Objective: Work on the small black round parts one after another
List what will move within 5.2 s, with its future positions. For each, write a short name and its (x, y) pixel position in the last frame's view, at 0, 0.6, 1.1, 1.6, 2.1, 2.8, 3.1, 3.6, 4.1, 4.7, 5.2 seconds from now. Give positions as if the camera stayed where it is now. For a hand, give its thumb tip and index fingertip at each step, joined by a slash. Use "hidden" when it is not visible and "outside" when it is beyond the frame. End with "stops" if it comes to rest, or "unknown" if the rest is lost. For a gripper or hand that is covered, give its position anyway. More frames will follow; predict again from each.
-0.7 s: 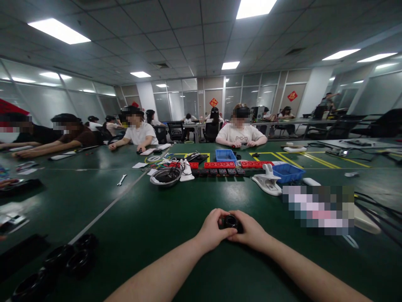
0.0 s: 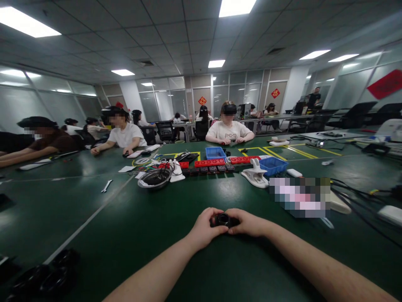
left hand: (226, 229)/(223, 215) (229, 233)/(221, 217) (226, 229)/(220, 215) (227, 232)/(223, 217) (229, 233)/(224, 217) (227, 231)/(224, 215) (227, 231)/(224, 215) (228, 231)/(224, 216) (225, 227)/(219, 214) (229, 236)/(228, 218) (231, 236)/(227, 218)
right hand: (230, 233)/(223, 225) (226, 238)/(228, 225) (224, 236)/(220, 221) (229, 234)/(222, 226) (227, 237)/(225, 224) (228, 236)/(223, 225) (229, 235)/(222, 225) (228, 233)/(223, 226) (222, 229)/(225, 221) (232, 239)/(222, 228) (232, 238)/(222, 228)

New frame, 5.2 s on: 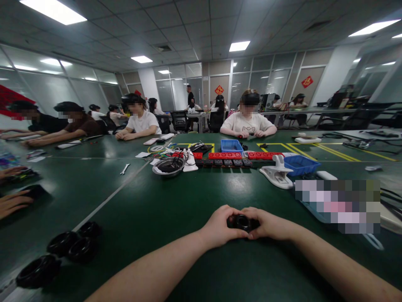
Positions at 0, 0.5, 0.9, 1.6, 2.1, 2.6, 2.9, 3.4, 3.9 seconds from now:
black plastic ring nut: (242, 221) (238, 219) stops
left hand: (249, 237)/(244, 217) (247, 233)/(236, 215) (245, 231)/(240, 212) (247, 232)/(243, 213) (243, 225)/(236, 210) (243, 229)/(241, 212) stops
right hand: (249, 239)/(238, 226) (236, 231)/(239, 221) (244, 236)/(236, 220) (245, 234)/(238, 221) (236, 227)/(240, 219) (242, 233)/(236, 221) (243, 232)/(238, 223) (241, 231)/(239, 222) (238, 235)/(236, 217)

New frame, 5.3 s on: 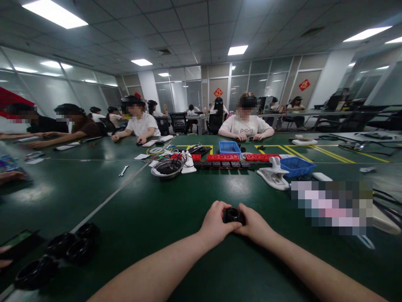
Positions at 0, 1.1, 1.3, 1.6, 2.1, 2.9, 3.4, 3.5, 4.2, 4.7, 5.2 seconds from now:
right hand: (234, 229)/(238, 219) (240, 232)/(233, 222) (239, 232)/(234, 222) (238, 234)/(238, 222) (235, 234)/(231, 214) (243, 232)/(234, 222) (236, 232)/(239, 221) (233, 228)/(239, 220) (240, 233)/(234, 223) (240, 231)/(238, 222) (237, 232)/(237, 222)

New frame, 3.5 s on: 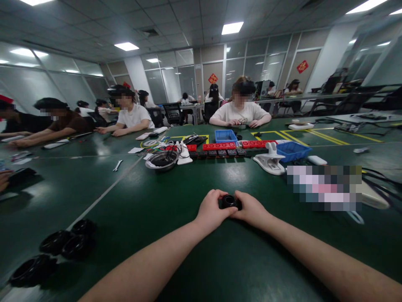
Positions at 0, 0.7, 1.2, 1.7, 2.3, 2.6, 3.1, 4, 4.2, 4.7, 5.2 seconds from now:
left hand: (235, 210)/(229, 197) (235, 215)/(234, 199) (235, 215)/(233, 200) (236, 215)/(232, 200) (236, 218)/(235, 202) (237, 219)/(237, 202) (238, 218)/(234, 201) (235, 216)/(235, 199) (235, 216)/(235, 199) (237, 217)/(233, 201) (235, 213)/(232, 199)
right hand: (230, 214)/(236, 206) (237, 218)/(231, 209) (236, 216)/(235, 208) (234, 218)/(234, 208) (236, 223)/(230, 211) (238, 223)/(229, 212) (234, 222)/(233, 209) (238, 219)/(230, 209) (238, 219)/(231, 210) (235, 221)/(235, 208) (232, 219)/(228, 204)

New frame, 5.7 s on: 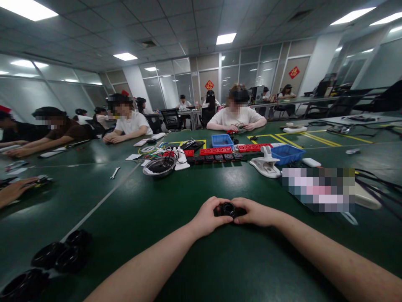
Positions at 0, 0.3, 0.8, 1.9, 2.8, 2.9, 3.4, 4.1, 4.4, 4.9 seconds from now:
right hand: (235, 222)/(227, 215) (234, 223)/(228, 216) (227, 223)/(226, 208) (227, 221)/(232, 213) (233, 224)/(225, 213) (233, 224)/(225, 213) (228, 219)/(232, 212) (233, 224)/(226, 214) (227, 222)/(229, 209) (228, 223)/(231, 212)

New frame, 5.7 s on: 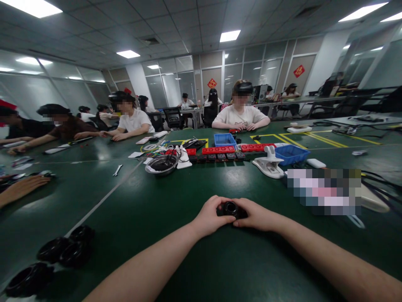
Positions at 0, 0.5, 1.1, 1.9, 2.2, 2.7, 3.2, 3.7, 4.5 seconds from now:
black plastic ring nut: (230, 209) (231, 210) (231, 211) (234, 214) (232, 213) (226, 208) (236, 193) (243, 202) (241, 204)
black round threaded fitting: (230, 207) (231, 209) (231, 209) (234, 212) (232, 212) (226, 208) (225, 210) (223, 209) (227, 219)
left hand: (234, 220)/(233, 203) (236, 222)/(234, 206) (237, 223)/(233, 205) (236, 226)/(237, 208) (237, 226)/(233, 209) (235, 225)/(224, 195) (236, 221)/(226, 208) (235, 219)/(223, 207) (227, 238)/(216, 190)
right hand: (234, 225)/(227, 210) (235, 225)/(226, 210) (236, 225)/(232, 215) (238, 230)/(231, 216) (236, 230)/(231, 213) (236, 209)/(232, 193) (235, 200)/(233, 186) (241, 210)/(239, 192) (228, 232)/(227, 215)

